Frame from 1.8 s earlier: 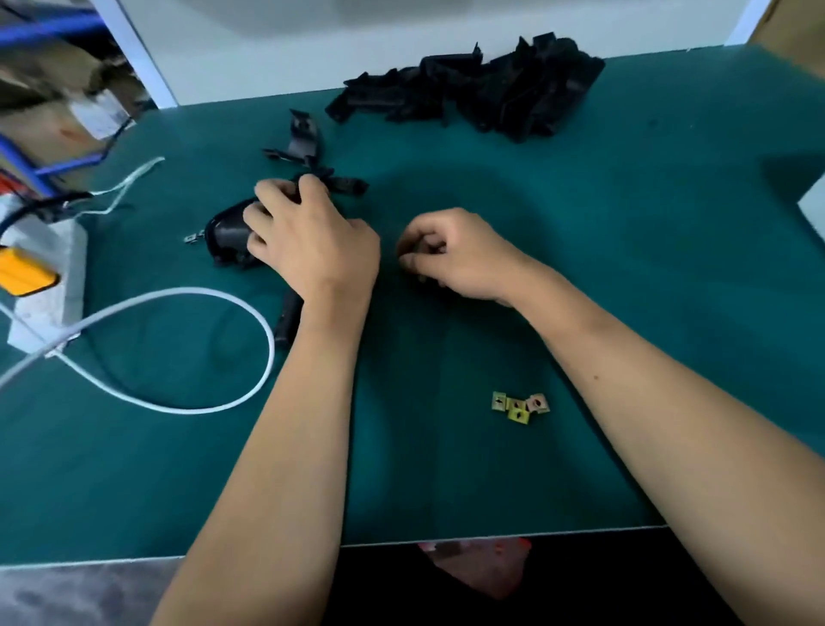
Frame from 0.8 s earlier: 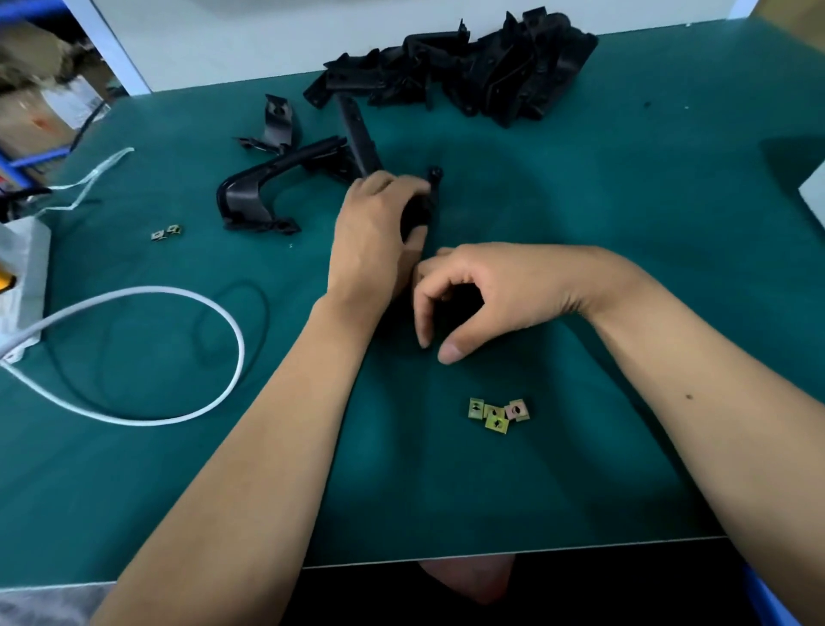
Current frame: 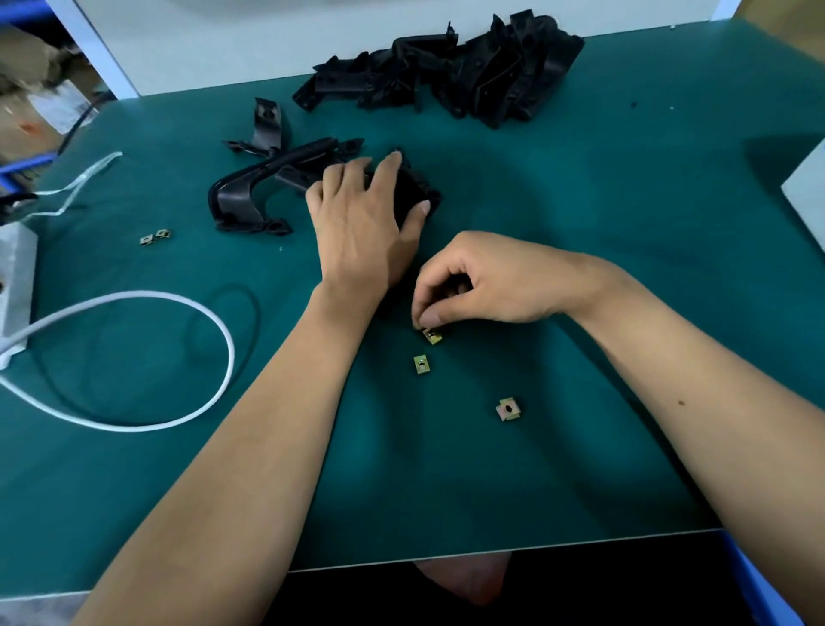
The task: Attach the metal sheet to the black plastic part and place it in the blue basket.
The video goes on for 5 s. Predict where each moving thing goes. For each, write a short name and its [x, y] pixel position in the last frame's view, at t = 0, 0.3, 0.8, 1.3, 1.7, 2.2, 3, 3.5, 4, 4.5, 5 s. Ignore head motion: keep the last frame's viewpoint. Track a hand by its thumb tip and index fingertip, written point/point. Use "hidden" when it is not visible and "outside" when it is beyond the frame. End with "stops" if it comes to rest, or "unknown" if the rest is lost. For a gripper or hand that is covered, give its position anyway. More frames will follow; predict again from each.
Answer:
black plastic bracket: [406, 191] [398, 197] [404, 200] [412, 205] [411, 201] [410, 202] [421, 209] [421, 209] [428, 208] [401, 196] [393, 193]
brass metal clip: [432, 336] [429, 322] [433, 243] [475, 185] [482, 180] [468, 197] [455, 208] [456, 209] [451, 215] [426, 190] [420, 191]
brass metal clip: hidden hidden [438, 283] [438, 283] [438, 283] [438, 283] [438, 283] [438, 283] [438, 283] [438, 283] [463, 222]
left hand: [421, 199]/[389, 154] [414, 212]/[366, 187] [419, 227]/[388, 193] [414, 238]/[406, 165] [451, 220]/[423, 175] [453, 224]/[420, 175] [459, 240]/[437, 181] [459, 236]/[434, 180] [461, 242]/[443, 180] [427, 209]/[405, 165] [421, 193]/[390, 159]
right hand: [421, 325]/[419, 327] [430, 334]/[420, 321] [439, 235]/[423, 238] [481, 191]/[466, 181] [486, 188]/[482, 183] [477, 200]/[469, 190] [464, 201]/[464, 211] [464, 202]/[464, 212] [458, 210]/[465, 221] [431, 229]/[448, 234] [449, 218]/[443, 221]

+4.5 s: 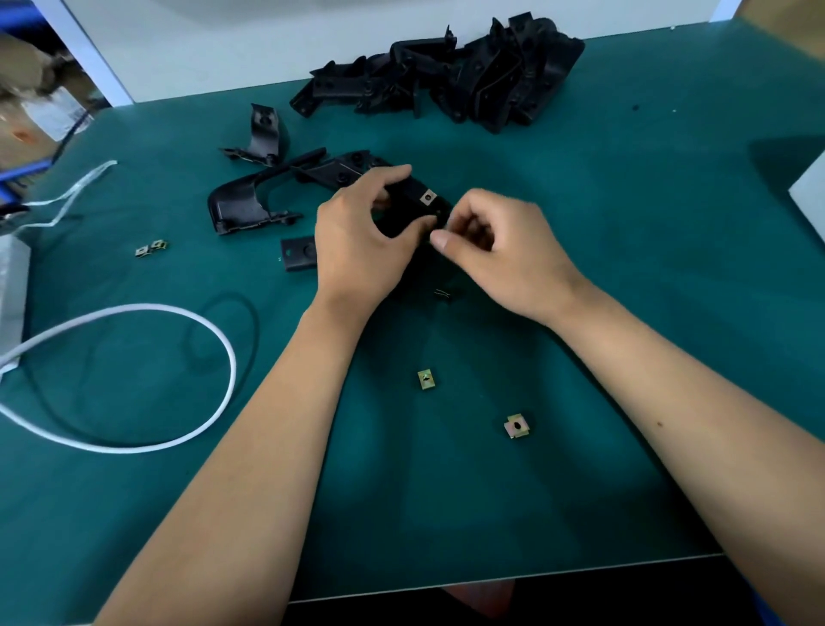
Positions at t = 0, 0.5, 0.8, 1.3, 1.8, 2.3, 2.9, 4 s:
black plastic bracket: [404, 207] [396, 204] [414, 208] [455, 216] [446, 215] [453, 218] stops
brass metal clip: [428, 198] [422, 199] [445, 215] [485, 232] [476, 232] [482, 237] [482, 237] hidden
brass metal clip: [442, 293] [467, 231] [482, 193] [474, 193] [460, 192] [464, 195] [474, 193] [464, 203]
left hand: [429, 217]/[407, 173] [424, 201]/[391, 167] [446, 228]/[392, 156] [474, 239]/[431, 161] [466, 231]/[424, 153] [472, 240]/[435, 150] [472, 239]/[435, 149] [487, 240]/[440, 147]
right hand: [434, 239]/[451, 244] [452, 227]/[447, 230] [479, 203]/[480, 194] [483, 194]/[481, 181] [471, 201]/[468, 186] [471, 190]/[468, 195] [485, 186]/[475, 198] [479, 188]/[472, 212]

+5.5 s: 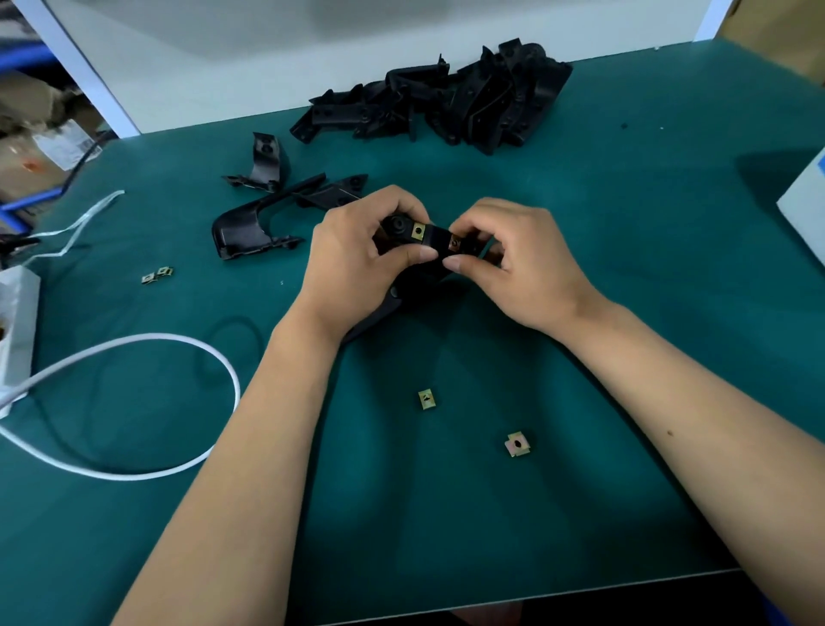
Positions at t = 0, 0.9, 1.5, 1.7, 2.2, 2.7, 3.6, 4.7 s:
black plastic bracket: [425, 248] outside outside outside hidden hidden hidden hidden
black plastic bracket: [335, 194] [335, 194] [335, 194] [335, 194] [335, 194] [335, 194] [379, 211] [380, 237]
brass metal clip: [455, 243] outside hidden hidden hidden hidden hidden hidden
brass metal clip: [419, 231] outside hidden hidden hidden hidden hidden hidden
pinkish metal clip: [517, 444] [517, 444] [517, 444] [517, 444] [517, 444] [486, 367] [446, 268] [453, 247]
left hand: [432, 251]/[421, 231] outside outside outside outside [394, 238]/[404, 207] [393, 215]/[379, 229] [386, 235]/[396, 214]
right hand: [446, 261]/[454, 246] outside outside outside outside [454, 357]/[463, 345] [456, 282]/[440, 267] [455, 252]/[450, 242]

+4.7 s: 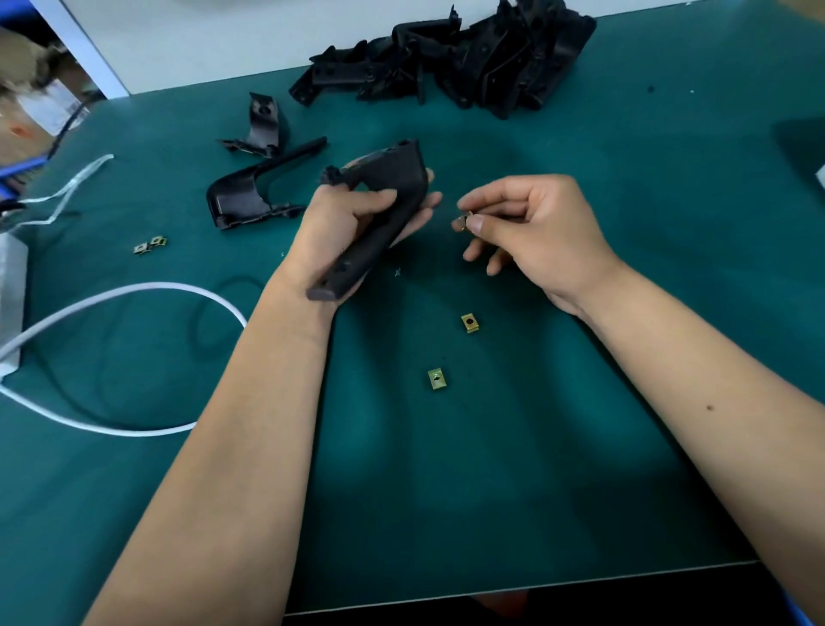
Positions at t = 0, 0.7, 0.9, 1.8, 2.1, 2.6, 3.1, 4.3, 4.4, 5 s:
black plastic bracket: [387, 207] [319, 138] [379, 183] [436, 217] [440, 209] [447, 212] [447, 212] [451, 211] [451, 211] [465, 206]
pinkish metal clip: [465, 218] [459, 211] [465, 208] [458, 220] [478, 195] [484, 189] [486, 191] [490, 194] [490, 194] [500, 186]
left hand: [394, 204]/[404, 181] [366, 127]/[330, 140] [404, 188]/[393, 175] [430, 196]/[435, 163] [445, 196]/[434, 152] [449, 205]/[445, 160] [452, 206]/[449, 160] [461, 207]/[456, 161] [461, 207]/[456, 161] [480, 209]/[472, 157]
right hand: [468, 223]/[463, 212] [467, 215]/[463, 214] [472, 215]/[469, 214] [462, 226]/[460, 214] [484, 201]/[484, 195] [490, 198]/[491, 189] [489, 200]/[493, 190] [493, 202]/[510, 184] [495, 203]/[509, 185] [504, 198]/[526, 183]

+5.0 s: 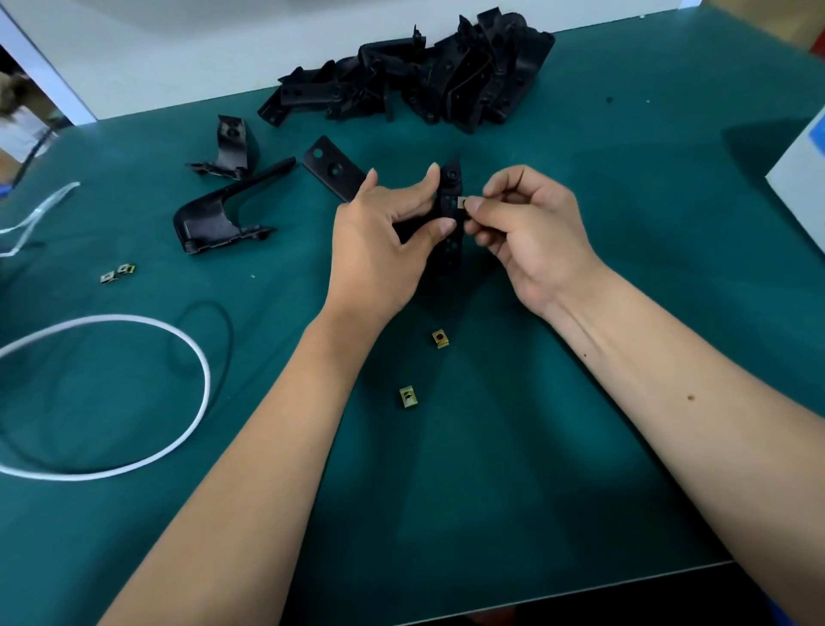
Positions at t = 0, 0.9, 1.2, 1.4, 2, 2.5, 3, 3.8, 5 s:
black plastic bracket: [436, 219] [444, 218] [432, 216] [393, 214] [388, 212] [391, 212] [404, 212] [401, 214] [411, 211]
pinkish metal clip: [462, 203] [456, 202] [444, 198] [396, 190] [390, 188] [392, 189] [409, 191] stops
brass metal clip: [440, 338] [440, 338] [440, 338] [440, 338] [434, 322] [432, 240] [438, 224] stops
left hand: [445, 225]/[434, 175] [447, 216]/[429, 164] [441, 212]/[417, 168] [402, 199]/[367, 166] [393, 202]/[361, 162] [396, 203]/[365, 163] [412, 209]/[384, 163] [417, 211]/[394, 184] [425, 205]/[394, 186]
right hand: [467, 213]/[487, 199] [471, 204]/[464, 222] [466, 201]/[449, 214] [425, 275]/[435, 267] [432, 330]/[425, 313] [441, 248]/[430, 242] [445, 225]/[436, 209] [444, 224]/[440, 213] [415, 240]/[436, 238]

